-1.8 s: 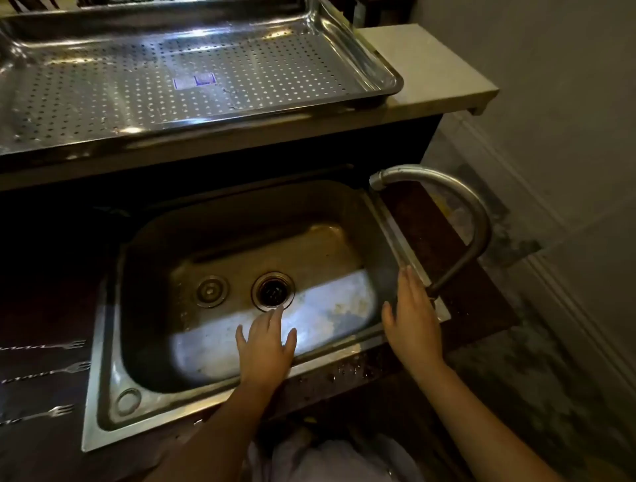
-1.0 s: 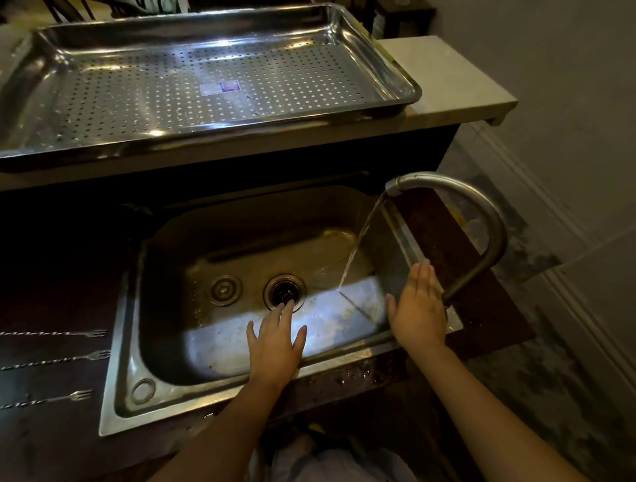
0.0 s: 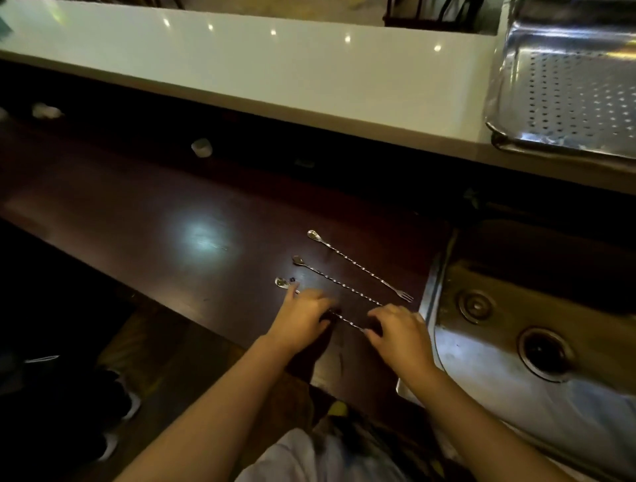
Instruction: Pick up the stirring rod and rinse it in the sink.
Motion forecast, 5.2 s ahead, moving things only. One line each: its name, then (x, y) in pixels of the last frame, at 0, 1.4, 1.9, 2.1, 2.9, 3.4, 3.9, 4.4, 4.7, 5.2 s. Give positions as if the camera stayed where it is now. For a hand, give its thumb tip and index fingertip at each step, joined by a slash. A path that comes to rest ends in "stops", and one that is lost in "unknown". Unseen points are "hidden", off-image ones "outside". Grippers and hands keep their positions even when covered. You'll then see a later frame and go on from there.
twisted metal stirring rod: (334, 314) (412, 289) outside outside outside outside outside outside outside outside
left hand: (329, 317)/(338, 299) (410, 275)/(415, 284) outside outside outside outside outside outside outside outside
right hand: (363, 325)/(365, 309) (468, 333)/(461, 334) outside outside outside outside outside outside outside outside

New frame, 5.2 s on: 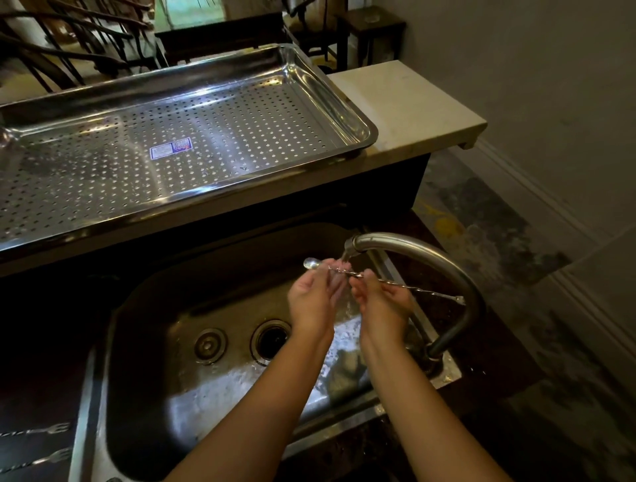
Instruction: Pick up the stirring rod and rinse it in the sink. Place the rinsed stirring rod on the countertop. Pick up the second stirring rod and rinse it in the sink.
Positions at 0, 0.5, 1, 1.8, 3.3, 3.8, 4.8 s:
twisted metal stirring rod: (386, 282) (291, 284) (282, 286) (159, 358) outside stops
twisted metal stirring rod: (28, 464) (28, 464) (28, 464) (28, 464) (28, 464) (27, 458) (131, 340)
left hand: (328, 264)/(339, 261) (227, 287)/(235, 283) (217, 294)/(224, 289) (83, 380)/(86, 378) outside outside (64, 348)/(57, 353)
right hand: (363, 272)/(366, 272) (338, 277)/(333, 276) (344, 269)/(334, 283) (201, 357)/(197, 354) (15, 481)/(18, 467) (18, 456)/(26, 458) (159, 341)/(154, 345)

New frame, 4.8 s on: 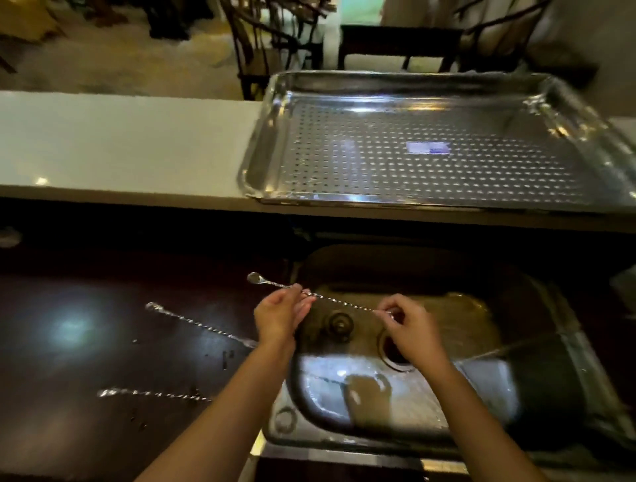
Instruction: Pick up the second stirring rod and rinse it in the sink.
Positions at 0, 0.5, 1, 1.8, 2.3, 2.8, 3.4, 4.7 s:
twisted metal stirring rod: (326, 298) (464, 313) (484, 310) (569, 327) outside outside outside (527, 319)
left hand: (301, 286)/(302, 290) (427, 296)/(436, 300) (451, 301)/(448, 300) (529, 314)/(535, 316) (570, 327)/(579, 331) (552, 323)/(571, 331) (575, 322)/(586, 326) (475, 300)/(477, 297)
right hand: (374, 313)/(374, 316) (544, 338)/(539, 334) (579, 323)/(568, 323) (564, 323)/(565, 324) outside outside outside (613, 334)/(595, 339)

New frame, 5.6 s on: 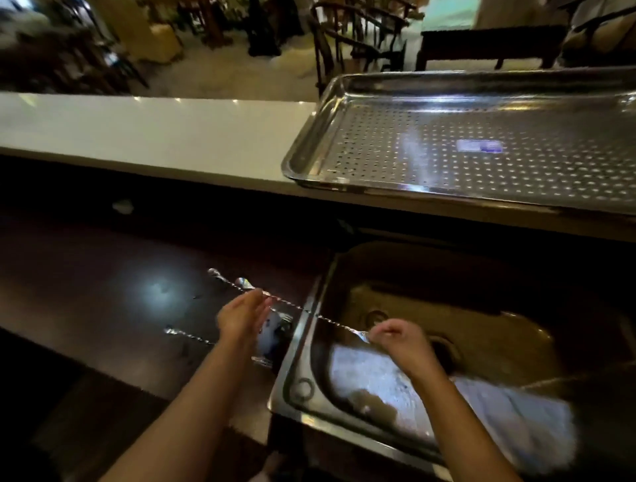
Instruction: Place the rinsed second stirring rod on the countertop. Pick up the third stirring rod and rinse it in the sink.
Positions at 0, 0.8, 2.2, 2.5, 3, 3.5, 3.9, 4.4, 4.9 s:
twisted metal stirring rod: (303, 309) (238, 323) stops
twisted metal stirring rod: (244, 291) (244, 291) (257, 295) (275, 285) (412, 303) (506, 326) (543, 331) (616, 360) outside
left hand: (262, 292)/(264, 290) (199, 309)/(198, 309) (255, 293)/(261, 296) (261, 274)/(263, 273) (378, 274)/(384, 278) (469, 301)/(479, 305) (502, 309)/(514, 313) (556, 330)/(576, 336) (628, 358)/outside
right hand: (372, 338)/(369, 338) (283, 325)/(279, 328) (281, 298)/(280, 305) (303, 295)/(300, 299) (469, 339)/(470, 333) (605, 363)/(607, 358) (572, 336)/(569, 335) (628, 355)/(620, 352) outside

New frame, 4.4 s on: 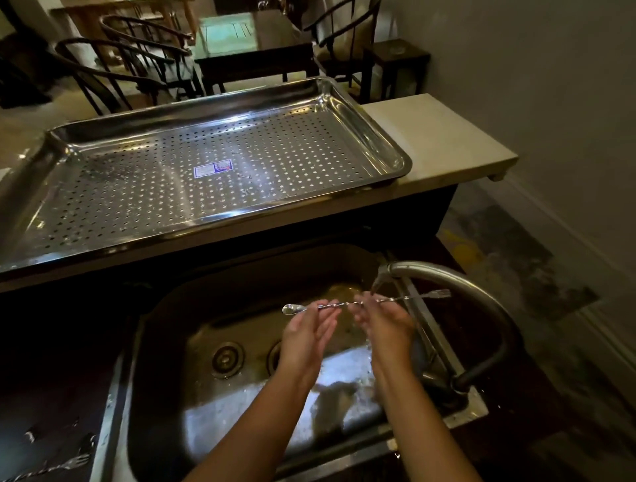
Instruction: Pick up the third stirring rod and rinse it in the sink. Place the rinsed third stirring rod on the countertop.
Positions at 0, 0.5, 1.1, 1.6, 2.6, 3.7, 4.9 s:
twisted metal stirring rod: (366, 302) (428, 311) (448, 303) (454, 313) (324, 297) (132, 364) (40, 435)
left hand: (318, 303)/(329, 302) (364, 299)/(370, 299) (353, 305)/(362, 306) (360, 294)/(370, 294) (271, 287)/(291, 284) (122, 357)/(127, 355) outside
right hand: (363, 298)/(359, 297) (409, 304)/(394, 303) (410, 304)/(408, 301) (427, 304)/(423, 304) (391, 296)/(382, 294) (165, 359)/(158, 361) (94, 409)/(89, 414)

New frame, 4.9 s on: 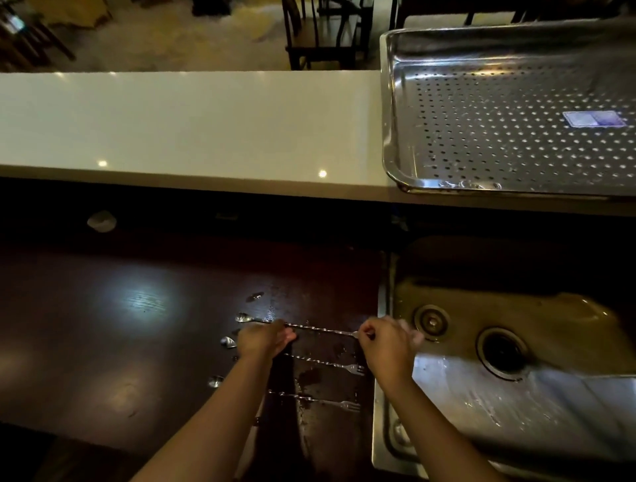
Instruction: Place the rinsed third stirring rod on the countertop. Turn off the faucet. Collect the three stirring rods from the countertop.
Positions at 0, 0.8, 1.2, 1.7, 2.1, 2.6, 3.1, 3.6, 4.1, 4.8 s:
twisted metal stirring rod: (285, 395) (285, 395) (285, 395) (285, 395) (285, 395) (285, 395) (285, 395) (285, 395) (285, 395) (290, 355)
twisted metal stirring rod: (306, 327) (300, 319) (300, 319) (300, 319) (300, 319) (300, 319) (300, 319) (300, 319) (301, 319) (295, 343)
left hand: (282, 325)/(281, 326) (485, 358)/(499, 367) outside/(607, 397) outside/(619, 404) (635, 455)/(602, 399) (634, 457)/(593, 401) (541, 421)/(500, 379) (312, 398)/(318, 388) (239, 398)/(262, 388) (247, 358)/(283, 360)
right hand: (366, 329)/(360, 331) (528, 368)/(523, 354) outside outside outside outside (618, 442)/(633, 392) (391, 378)/(392, 333) (309, 370)/(324, 313) (309, 370)/(315, 353)

